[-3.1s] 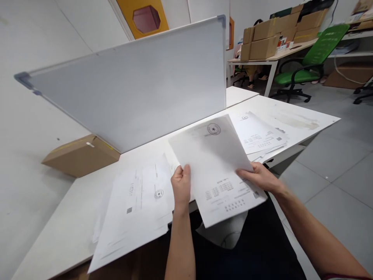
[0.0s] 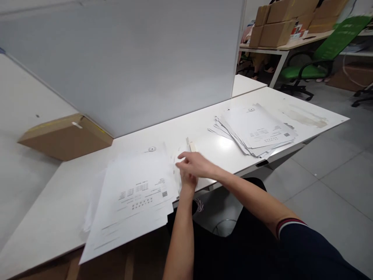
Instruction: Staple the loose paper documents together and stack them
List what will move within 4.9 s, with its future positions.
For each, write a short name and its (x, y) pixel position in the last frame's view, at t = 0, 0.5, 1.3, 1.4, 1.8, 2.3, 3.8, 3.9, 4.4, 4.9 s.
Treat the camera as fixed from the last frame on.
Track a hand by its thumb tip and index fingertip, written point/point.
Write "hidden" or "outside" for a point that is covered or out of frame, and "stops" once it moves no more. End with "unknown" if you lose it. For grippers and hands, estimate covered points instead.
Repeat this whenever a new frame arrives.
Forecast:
stamped white paper set: (256, 125) (256, 125) (252, 130) (240, 144) (226, 168) (226, 175) (213, 133) (214, 135) (238, 169) (243, 199)
left hand: (195, 162)/(197, 155) (190, 166)/(195, 153) (205, 162)/(202, 155) (207, 159)/(209, 156) (211, 162)/(209, 161) (207, 168)/(207, 165) (191, 151)/(188, 144) (195, 152)/(192, 145) (196, 161)/(200, 159) (190, 164)/(194, 153)
right hand: (175, 165)/(176, 160) (248, 143)/(252, 141) (246, 149)/(249, 154) (237, 164)/(241, 170) (246, 174)/(242, 171) (250, 168)/(246, 173) (238, 148)/(231, 142) (236, 150)/(229, 145) (255, 171)/(251, 172) (253, 190)/(246, 191)

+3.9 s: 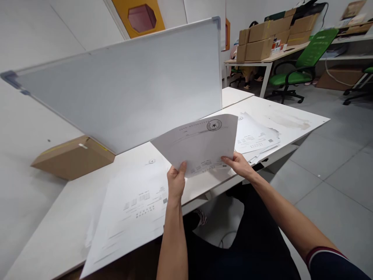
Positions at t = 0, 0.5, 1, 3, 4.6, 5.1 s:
stamped white paper set: (199, 145) (223, 175) (230, 203) (143, 176) stops
stamped white paper set: (253, 132) (253, 132) (253, 132) (253, 132) (218, 155) (213, 170)
left hand: (184, 162)/(183, 156) (188, 170)/(192, 168) (185, 174)/(189, 163) (190, 172)/(191, 163) (207, 163)/(211, 165) (204, 172)/(204, 170)
right hand: (223, 157)/(217, 153) (241, 175)/(239, 177) (242, 193)/(238, 196) (173, 172)/(175, 169) (214, 186)/(214, 189) (235, 149)/(240, 150)

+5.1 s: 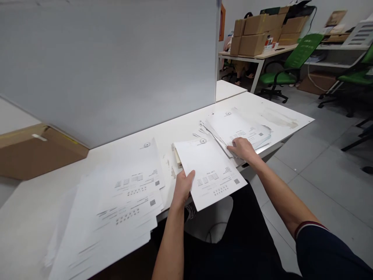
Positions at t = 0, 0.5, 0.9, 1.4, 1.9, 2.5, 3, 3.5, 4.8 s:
stamped white paper set: (209, 170) (209, 169) (211, 167) (202, 176) (200, 177) (187, 148) (188, 146) (187, 146) (226, 204)
left hand: (196, 169)/(196, 168) (194, 167)/(195, 169) (198, 167)/(196, 166) (182, 171)/(191, 178) (186, 177)/(186, 177) (169, 170)/(166, 165) (174, 168)/(169, 161) (171, 165)/(170, 161) (174, 172)/(175, 162)
right hand: (228, 145)/(234, 147) (237, 141)/(237, 143) (207, 177)/(207, 162) (203, 182)/(196, 177) (217, 163)/(219, 151) (220, 145)/(218, 136) (212, 152)/(208, 144) (211, 153)/(205, 149) (237, 194)/(234, 199)

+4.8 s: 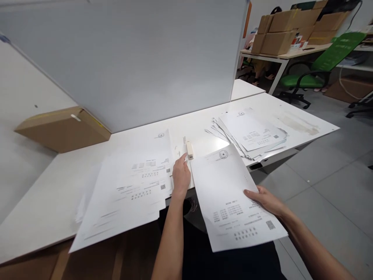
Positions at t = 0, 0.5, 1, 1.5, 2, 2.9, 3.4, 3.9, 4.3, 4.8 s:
stamped white paper set: (232, 198) (229, 190) (216, 160) (176, 154) (145, 149) stops
white printed paper set: (251, 129) (251, 129) (251, 129) (251, 129) (249, 127) (224, 148) (224, 158) (221, 166) (217, 166) (263, 167)
right hand: (244, 191)/(240, 196) (239, 185)/(234, 189) (231, 160)/(227, 158) unknown

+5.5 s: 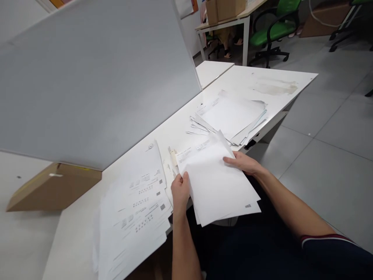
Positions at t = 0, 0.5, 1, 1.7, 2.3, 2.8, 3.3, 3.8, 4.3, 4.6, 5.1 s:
white printed paper set: (217, 179) (188, 142) (162, 137) (159, 144) (141, 177) (167, 186) (175, 174) (217, 185) (219, 182) (217, 181) (209, 148)
left hand: (188, 173)/(188, 180) (169, 168)/(166, 163) (158, 160)/(152, 157) (150, 161)/(151, 156) (157, 189)/(136, 180) (174, 192)/(173, 183) (159, 192)/(160, 189) (179, 177)/(175, 171) (177, 172)/(175, 162) (175, 173)/(176, 163) (156, 184)/(152, 176)
right hand: (224, 155)/(219, 159) (214, 147)/(211, 150) (194, 138)/(189, 136) (191, 145)/(189, 144) (190, 134)/(191, 142) (197, 150)/(200, 157) unknown

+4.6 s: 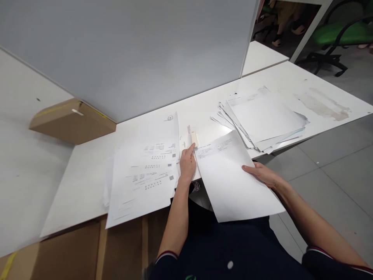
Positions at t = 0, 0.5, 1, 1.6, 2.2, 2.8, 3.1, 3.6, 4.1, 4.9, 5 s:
white printed paper set: (235, 177) (249, 148) (144, 155) (141, 153) (139, 165) (143, 166) stops
white paper set with printed header: (263, 116) (263, 116) (263, 116) (263, 116) (263, 116) (266, 115) (268, 113) (239, 144) (228, 170) (234, 159) (223, 166)
pile of stapled documents: (141, 176) (141, 176) (133, 184) (135, 174) (132, 179) (137, 177) stops
left hand: (191, 153)/(194, 144) (173, 157)/(170, 148) (172, 198)/(161, 191) (165, 196)/(162, 178) (152, 195)/(154, 177) (207, 185)/(208, 172) (224, 178)/(225, 168) (213, 157)/(211, 149) (204, 173)/(201, 163) (194, 168)/(197, 167) (192, 168)/(197, 167)
right hand: (242, 167)/(241, 171) (257, 150)/(254, 152) (166, 140)/(166, 141) (171, 132)/(174, 121) unknown

